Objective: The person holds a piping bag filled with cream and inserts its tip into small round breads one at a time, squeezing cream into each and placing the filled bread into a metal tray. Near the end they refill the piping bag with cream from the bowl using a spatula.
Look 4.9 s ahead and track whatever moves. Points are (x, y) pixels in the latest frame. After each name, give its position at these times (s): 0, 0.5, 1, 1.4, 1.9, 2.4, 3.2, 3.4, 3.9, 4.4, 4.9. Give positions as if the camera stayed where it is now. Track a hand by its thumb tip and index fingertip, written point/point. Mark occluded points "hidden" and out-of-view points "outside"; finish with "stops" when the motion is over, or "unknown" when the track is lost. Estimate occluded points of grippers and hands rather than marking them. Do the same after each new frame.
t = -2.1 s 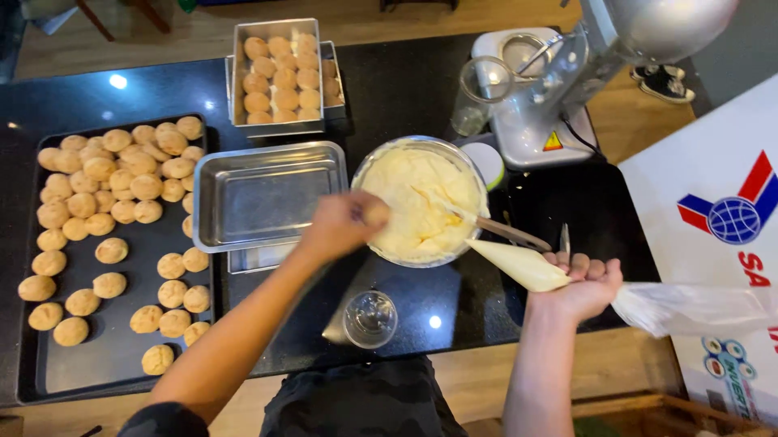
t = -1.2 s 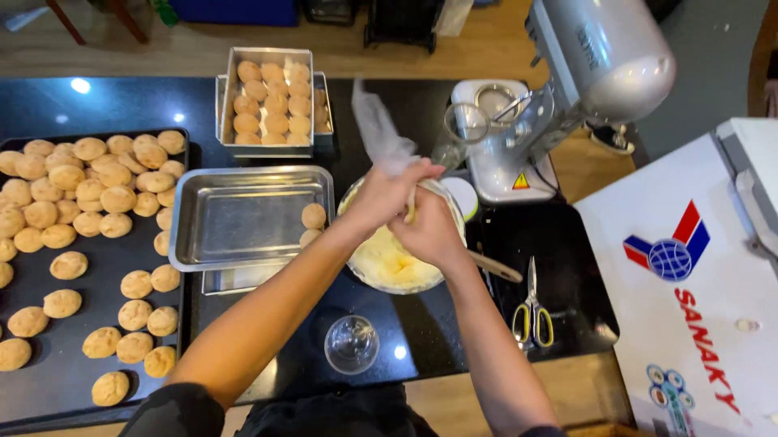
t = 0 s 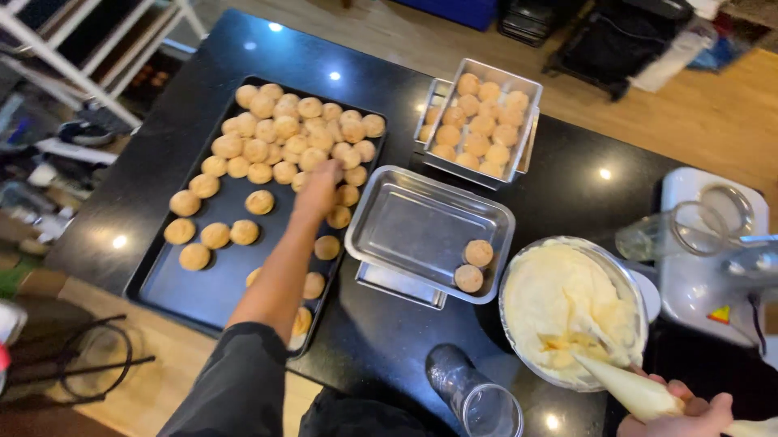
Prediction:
clear piping bag with cream: (669, 407) outside outside (746, 411) outside (758, 435) (746, 427) (751, 424) (748, 422) (745, 425) outside
small round bread: hidden (328, 163) (384, 188) (556, 298) (570, 318) (574, 317) (569, 313) (565, 314) (563, 315) (562, 315) (558, 328)
left hand: (332, 185)/(340, 166) (332, 170)/(331, 159) (403, 196)/(399, 205) (586, 311)/(600, 293) (613, 365)/(618, 324) (620, 367)/(621, 326) (614, 356)/(606, 316) (608, 358)/(601, 323) (606, 359)/(601, 323) (605, 353)/(600, 323) (599, 370)/(613, 341)
right hand: (719, 404)/(693, 395) outside outside outside/(733, 405) outside/(753, 433) outside/(750, 430) outside/(740, 421) outside/(743, 416) (774, 388)/(736, 413) (770, 394)/(736, 413) outside

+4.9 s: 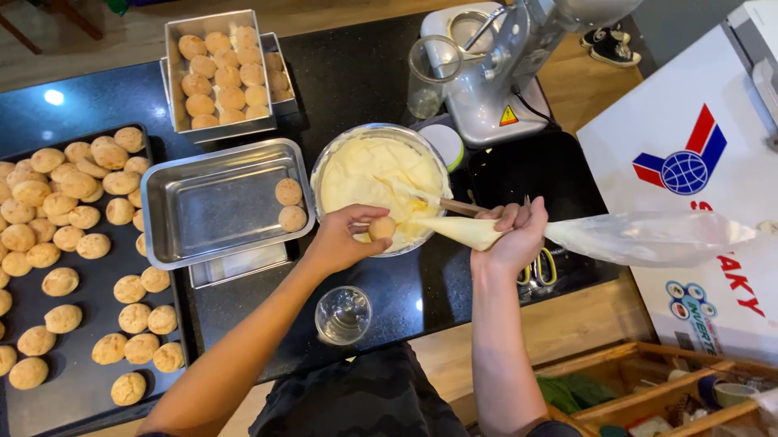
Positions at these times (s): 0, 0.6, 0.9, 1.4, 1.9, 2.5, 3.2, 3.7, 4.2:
clear piping bag with cream: (529, 234) (537, 248) (534, 250) (531, 243) (535, 251) (546, 259) (524, 256) hidden hidden
small round bread: (382, 227) (323, 196) (288, 169) (289, 177) stops
left hand: (387, 241)/(388, 211) (329, 209)/(323, 185) (289, 172)/(275, 150) (193, 154)/(230, 137) (247, 123)/(296, 117) (267, 97)/(302, 96) (318, 145)/(304, 121) (55, 270)/(24, 266) (46, 247)/(24, 247)
right hand: (541, 199)/(522, 230) (557, 221)/(534, 247) (551, 219)/(529, 248) (548, 217)/(526, 243) (549, 222)/(526, 250) (561, 232)/(538, 256) (554, 228)/(541, 241) unknown

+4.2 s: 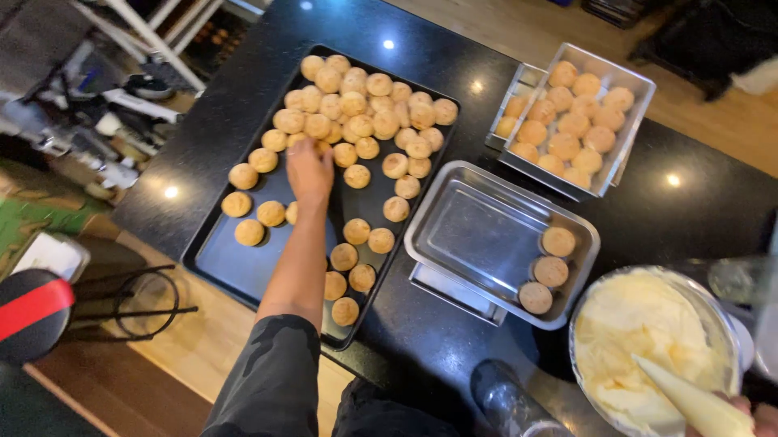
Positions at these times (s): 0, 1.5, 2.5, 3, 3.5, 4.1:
small round bread: (321, 148) (695, 416) (702, 425) (690, 421) (672, 411) (586, 317)
left hand: (329, 151)/(316, 141) outside/(727, 413) outside/(738, 428) outside/(724, 424) outside/(704, 425) (612, 341)/(608, 322)

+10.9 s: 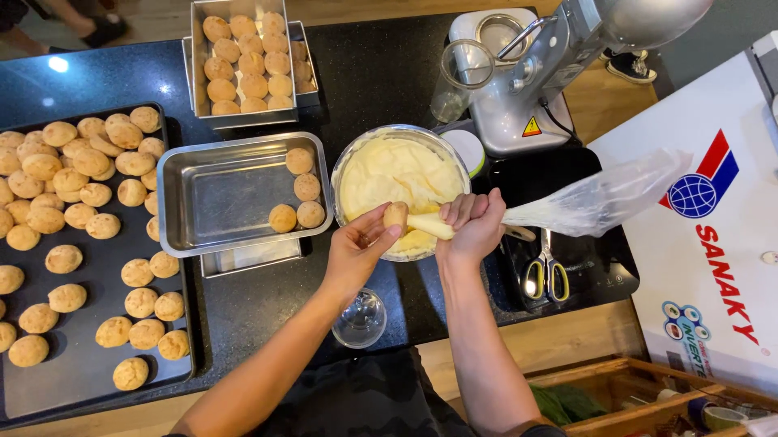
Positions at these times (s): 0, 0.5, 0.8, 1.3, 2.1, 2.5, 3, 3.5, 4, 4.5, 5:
clear piping bag with cream: (513, 217) (540, 233) (549, 250) (530, 241) (502, 229) (472, 200) (492, 189) (536, 202) (534, 203) (538, 197) (544, 188)
small round bread: (395, 215) (391, 220) (378, 222) (279, 203) (294, 188) stops
small round bread: hidden hidden hidden hidden hidden outside (317, 183) (405, 212) (406, 221) stops
left hand: (396, 231)/(393, 205) (394, 234)/(393, 213) (377, 232)/(379, 212) (281, 199)/(272, 198) (28, 232)/(10, 234) (35, 226)/(25, 227) (338, 210)/(345, 187) (402, 235)/(394, 199) (408, 237)/(398, 203) stops
right hand: (498, 187)/(480, 223) (529, 202)/(505, 232) (548, 222)/(521, 249) (531, 213)/(510, 242) (531, 204)/(520, 228) (467, 170)/(453, 202) (484, 151)/(459, 198) (521, 168)/(495, 215) (504, 172)/(486, 214) (487, 173)/(474, 210) (475, 177)/(468, 208)

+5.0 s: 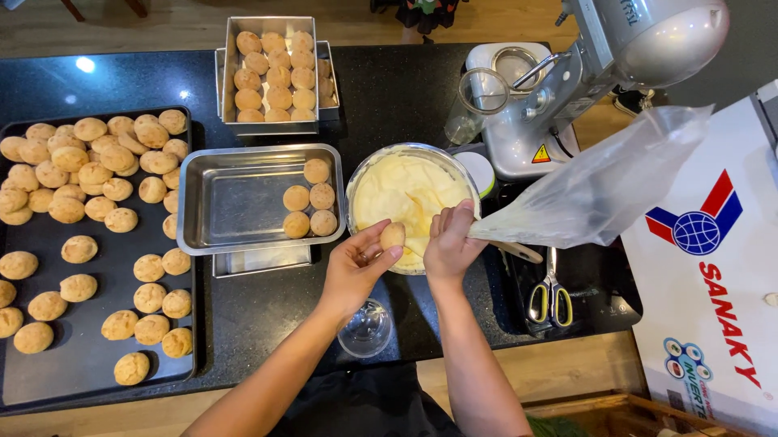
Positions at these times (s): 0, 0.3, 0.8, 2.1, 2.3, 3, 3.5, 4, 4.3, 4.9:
clear piping bag with cream: (529, 216) (532, 209) (559, 218) (577, 270) (570, 272) (521, 259) (302, 329) (382, 308) (381, 304) (383, 315)
small round bread: (393, 235) (394, 234) (404, 238) (353, 216) (292, 170) stops
left hand: (398, 253)/(392, 222) (399, 251)/(394, 222) (407, 256)/(404, 226) (360, 229)/(349, 207) (305, 177)/(288, 164) (306, 184)/(287, 161) (351, 349)/(344, 305) (352, 319)/(363, 290) (336, 337)/(333, 303) (306, 306)/(311, 311)
right hand: (464, 201)/(457, 230) (464, 200)/(456, 230) (501, 196)/(482, 229) (564, 238)/(538, 265) (559, 239)/(532, 273) (468, 249)/(454, 281) (344, 349)/(344, 316) (397, 318)/(404, 268) (418, 285)/(417, 282) (454, 297)/(450, 304)

